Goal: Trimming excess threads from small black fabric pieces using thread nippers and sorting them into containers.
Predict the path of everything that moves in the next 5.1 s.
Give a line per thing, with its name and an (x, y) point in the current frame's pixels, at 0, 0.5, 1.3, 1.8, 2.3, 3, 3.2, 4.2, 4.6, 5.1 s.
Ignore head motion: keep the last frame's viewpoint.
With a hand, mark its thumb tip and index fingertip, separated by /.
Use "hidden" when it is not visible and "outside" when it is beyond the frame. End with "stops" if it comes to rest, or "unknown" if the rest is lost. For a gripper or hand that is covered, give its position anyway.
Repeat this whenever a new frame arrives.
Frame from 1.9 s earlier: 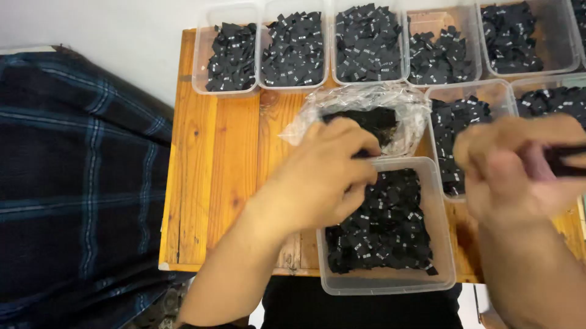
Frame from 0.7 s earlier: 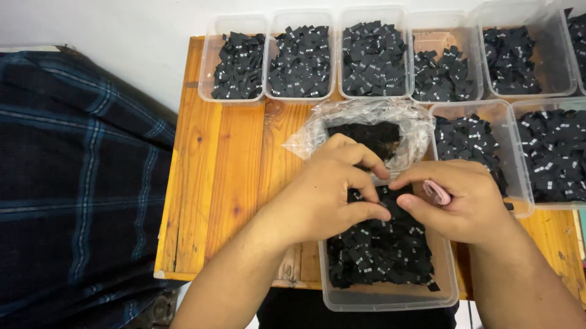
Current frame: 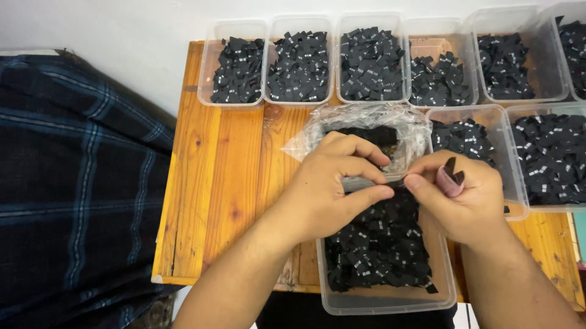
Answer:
pink-handled thread nippers: (450, 179) (460, 169) (460, 171) (459, 171) (413, 178) (408, 179) (408, 180) (404, 182) stops
small black fabric label: (397, 182) (403, 171) (404, 175) (395, 164) (389, 160) (392, 166) (392, 167) (388, 172) stops
left hand: (391, 192)/(386, 187) (404, 195)/(402, 158) (397, 180)/(399, 173) (392, 169)/(393, 160) (385, 164)/(385, 159) (389, 170)/(390, 172) (388, 171)/(390, 175) (386, 173)/(387, 179) stops
right hand: (411, 176)/(412, 179) (417, 167)/(416, 167) (415, 169)/(415, 170) (424, 167)/(413, 153) (416, 187)/(404, 189) (411, 187)/(403, 187) (410, 189)/(401, 186) (406, 192)/(396, 188) stops

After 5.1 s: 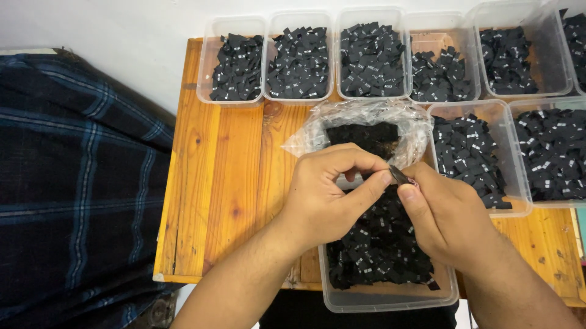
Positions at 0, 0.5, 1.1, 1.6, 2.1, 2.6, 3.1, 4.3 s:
pink-handled thread nippers: (406, 179) (402, 177) (412, 173) (410, 174) (431, 182) (428, 181) (433, 180) (431, 163)
small black fabric label: (388, 170) (386, 166) (378, 151) (367, 146) (384, 173) (393, 178) (394, 167) (385, 155)
left hand: (388, 172)/(389, 180) (383, 169)/(384, 175) (370, 156)/(373, 149) (360, 150)/(364, 146) (390, 180)/(384, 156) (387, 172)/(381, 150) (394, 170)/(389, 163) (380, 162)/(378, 163)
right hand: (407, 189)/(400, 186) (402, 186)/(411, 200) (401, 182)/(411, 155) (404, 182)/(394, 144) (400, 183)/(398, 176) (408, 186)/(408, 189) (406, 183)/(406, 178) (417, 171)/(401, 153)

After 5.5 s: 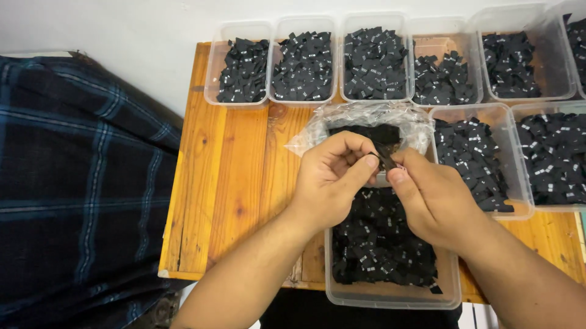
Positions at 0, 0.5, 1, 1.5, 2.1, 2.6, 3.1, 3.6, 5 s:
pink-handled thread nippers: (394, 166) (393, 169) (393, 169) (392, 167) (401, 159) (406, 165) (410, 167) (407, 196) (456, 178)
small black fabric label: (376, 156) (378, 156) (377, 157) (377, 156) (381, 150) (355, 131) (360, 141) (344, 116) hidden
left hand: (375, 157)/(374, 162) (376, 160)/(374, 162) (376, 161)/(375, 164) (377, 159)/(376, 162) (374, 155)/(375, 150) (351, 138)/(352, 128) (358, 144)/(349, 136) (333, 125)/(336, 116) (374, 217)/(372, 225)
right hand: (396, 175)/(390, 173) (395, 178)/(390, 178) (395, 176)/(394, 182) (396, 176)/(396, 182) (404, 167)/(405, 144) (398, 172)/(399, 153) (400, 172)/(418, 113) (382, 201)/(392, 188) (426, 161)/(432, 151)

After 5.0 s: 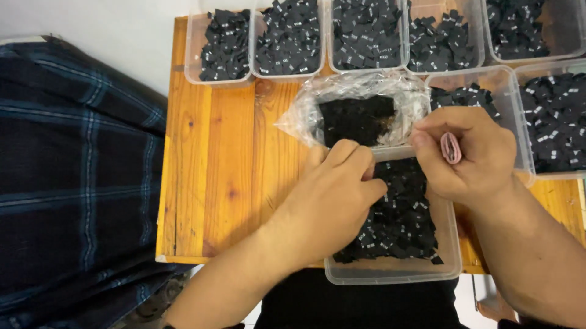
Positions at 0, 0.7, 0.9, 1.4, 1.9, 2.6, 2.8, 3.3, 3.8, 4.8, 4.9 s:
pink-handled thread nippers: (451, 148) (445, 155) (443, 156) (443, 153) (426, 173) (426, 165) (428, 168) (425, 166) (399, 165) (389, 174) (389, 174)
small black fabric label: hidden hidden hidden hidden (377, 168) (377, 167) (378, 169) (377, 165) (357, 155) (365, 165) (365, 165)
left hand: (364, 193)/(362, 202) (370, 193)/(367, 193) (367, 191)/(364, 196) (372, 185)/(374, 188) (369, 168)/(370, 165) (370, 171)/(371, 164) (370, 172)/(371, 167) (372, 169)/(371, 168) (351, 159)/(355, 153) (357, 167)/(361, 168) (358, 167)/(362, 170)
right hand: (419, 132)/(425, 120) (414, 137)/(417, 129) (414, 137)/(417, 129) (410, 143)/(411, 127) (381, 174)/(386, 167) (383, 167)/(387, 159) (386, 166)/(387, 161) (387, 164)/(386, 163) (395, 175)/(383, 162) (387, 184)/(382, 174) (387, 184)/(382, 174)

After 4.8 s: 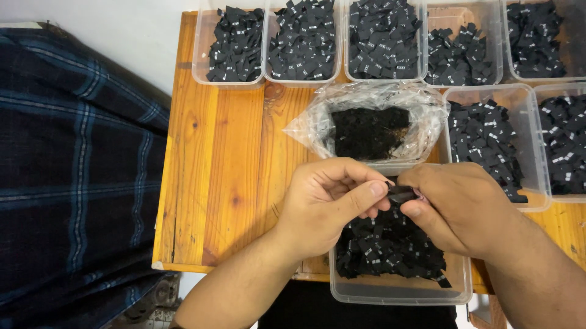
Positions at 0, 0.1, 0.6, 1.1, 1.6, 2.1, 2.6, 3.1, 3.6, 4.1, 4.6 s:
pink-handled thread nippers: (410, 194) (410, 194) (409, 189) (409, 183) (408, 183) (405, 183) (403, 183) (403, 181) stops
left hand: (382, 188)/(385, 188) (383, 188)/(386, 190) (379, 185)/(383, 178) (381, 180)/(383, 176) (383, 182)/(387, 175) (384, 183)/(387, 178) (383, 182)/(384, 180) (381, 180)/(384, 180) stops
right hand: (409, 205)/(400, 192) (410, 205)/(401, 192) (413, 200)/(402, 188) (412, 192)/(401, 182) (408, 193)/(403, 187) (407, 192)/(402, 186) (404, 191)/(414, 195) (406, 191)/(419, 200) (405, 191)/(402, 185) (405, 190)/(406, 188) (402, 188)/(412, 189)

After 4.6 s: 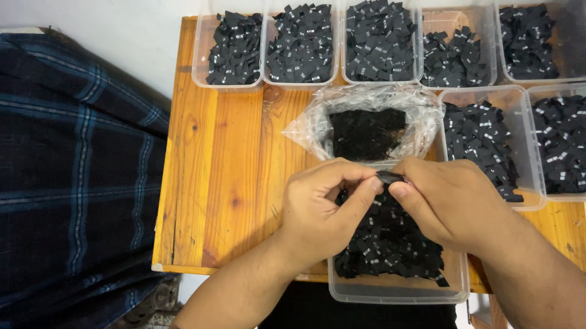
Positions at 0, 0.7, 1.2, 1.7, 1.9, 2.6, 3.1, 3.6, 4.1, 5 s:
pink-handled thread nippers: (396, 178) (385, 170) (384, 169) (443, 167) (448, 165) (444, 194) (428, 195) (444, 186) (446, 184) (422, 184)
small black fabric label: (379, 176) (374, 168) (373, 167) (377, 164) (377, 175) (399, 183) (382, 179) (395, 185) (396, 187) (395, 173)
left hand: (376, 179)/(378, 183) (372, 173)/(374, 176) (372, 172)/(376, 179) (377, 177)/(376, 156) (372, 174)/(378, 169) (393, 201)/(407, 193) (382, 183)/(380, 179) (389, 188)/(392, 173) (394, 194)/(397, 174) (390, 180)/(394, 171)
right hand: (398, 187)/(407, 189) (390, 181)/(412, 191) (390, 179)/(411, 192) (415, 174)/(415, 162) (416, 166)/(417, 159) (405, 197)/(406, 197) (390, 198)/(394, 196) (401, 193)/(401, 182) (404, 189)/(406, 187) (428, 194)/(405, 191)

